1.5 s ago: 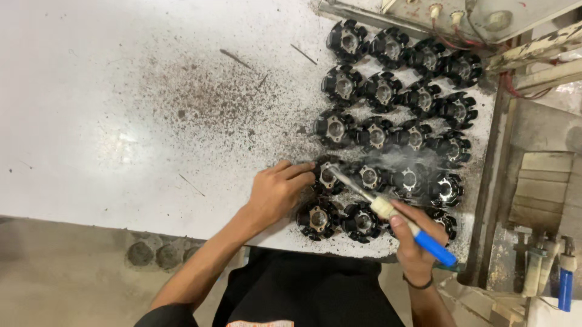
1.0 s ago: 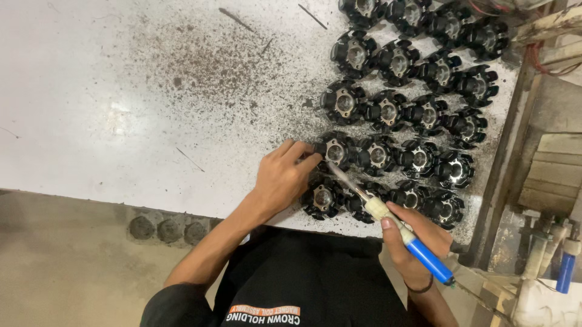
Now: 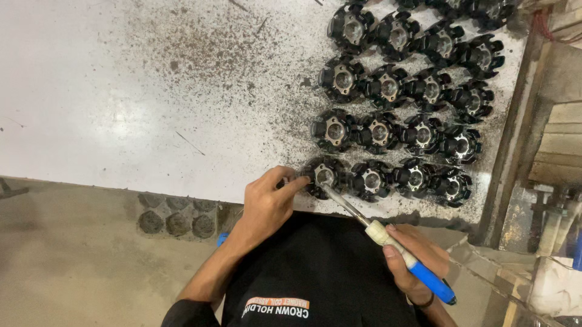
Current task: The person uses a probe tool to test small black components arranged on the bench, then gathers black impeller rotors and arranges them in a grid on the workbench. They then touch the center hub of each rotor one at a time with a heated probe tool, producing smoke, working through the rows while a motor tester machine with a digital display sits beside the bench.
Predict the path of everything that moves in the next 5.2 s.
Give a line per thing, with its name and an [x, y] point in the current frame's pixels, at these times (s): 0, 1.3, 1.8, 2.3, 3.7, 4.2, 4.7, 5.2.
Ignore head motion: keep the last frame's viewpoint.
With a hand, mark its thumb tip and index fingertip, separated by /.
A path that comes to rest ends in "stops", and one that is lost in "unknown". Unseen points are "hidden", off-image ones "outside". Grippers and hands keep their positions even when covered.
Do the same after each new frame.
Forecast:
soldering iron with blue and cream handle: [385, 239] [434, 230] [524, 263] [533, 214] stops
cream-handled soldering iron with green cord: [564, 225] [564, 225] [564, 225] [564, 225] [410, 187] [398, 175] [360, 194] [358, 195]
thin solder wire: [305, 183] [314, 198] [380, 233] [383, 232] [390, 203] [304, 159] [306, 167] [307, 163]
left hand: [293, 188]/[305, 177] [300, 202]/[316, 191] [371, 230]/[380, 229] [373, 231]/[383, 230] [387, 208]/[400, 207] [297, 161]/[305, 157] [299, 174]/[305, 168] [305, 174]/[302, 173]
right hand: [389, 247]/[394, 229] [443, 238]/[444, 218] [533, 277]/[526, 254] [530, 235]/[535, 230] [421, 213]/[419, 164] [416, 180]/[397, 162] [370, 199]/[362, 182] [366, 201]/[357, 183]

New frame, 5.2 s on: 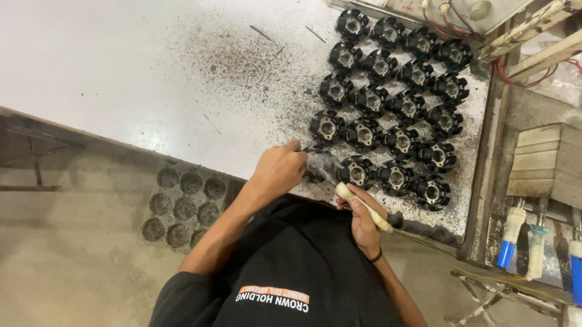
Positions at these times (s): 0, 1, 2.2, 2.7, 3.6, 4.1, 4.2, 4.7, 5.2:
cream-handled soldering iron with green cord: [347, 194] [349, 196] [362, 160] [359, 158] [359, 158] [391, 142] [379, 127] [361, 121] [363, 120]
thin solder wire: [304, 155] [304, 161] [314, 124] [318, 127] [315, 128] [322, 124] [329, 87] [253, 152] [255, 157]
left hand: [301, 165]/[299, 165] [301, 170]/[303, 165] [311, 129]/[318, 123] [310, 134]/[314, 135] [311, 135]/[316, 130] [310, 133]/[323, 125] [309, 94]/[323, 88] [316, 95]/[324, 93] [318, 95]/[325, 94]
right hand: [355, 201]/[348, 186] [357, 202]/[350, 187] [370, 167]/[365, 153] [368, 165]/[362, 152] [371, 166]/[364, 154] [398, 149]/[391, 134] [392, 136]/[386, 124] [371, 128]/[366, 118] [370, 127]/[366, 116]

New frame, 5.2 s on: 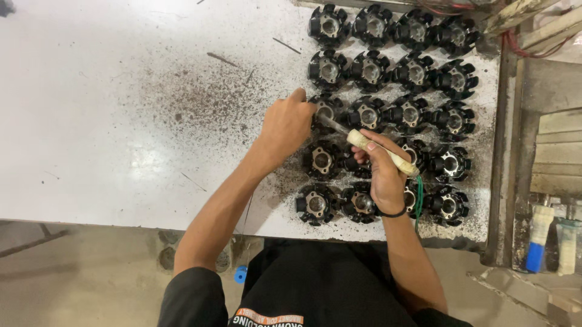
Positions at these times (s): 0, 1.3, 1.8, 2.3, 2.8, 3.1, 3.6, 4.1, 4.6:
cream-handled soldering iron with green cord: [360, 141] [368, 92] [364, 92] [369, 82] [365, 87] [375, 82] [364, 39] [362, 44] [365, 44]
thin solder wire: [250, 202] [259, 177] [262, 172] [277, 160] [266, 167] [269, 159] [255, 146] [258, 147] [261, 148]
left hand: [305, 117]/[312, 113] [317, 32]/[325, 23] [309, 70]/[316, 69] [316, 65]/[312, 68] [310, 68]/[311, 71] [310, 65]/[315, 66] [300, 14]/[316, 8] [308, 28]/[314, 27] [310, 26]/[313, 29]
right hand: [370, 145]/[362, 131] [380, 93]/[371, 81] [375, 94]/[365, 82] [380, 83]/[371, 72] [377, 89]/[368, 76] [392, 83]/[381, 71] [374, 40]/[365, 31] [374, 46]/[365, 36] [376, 45]/[365, 37]

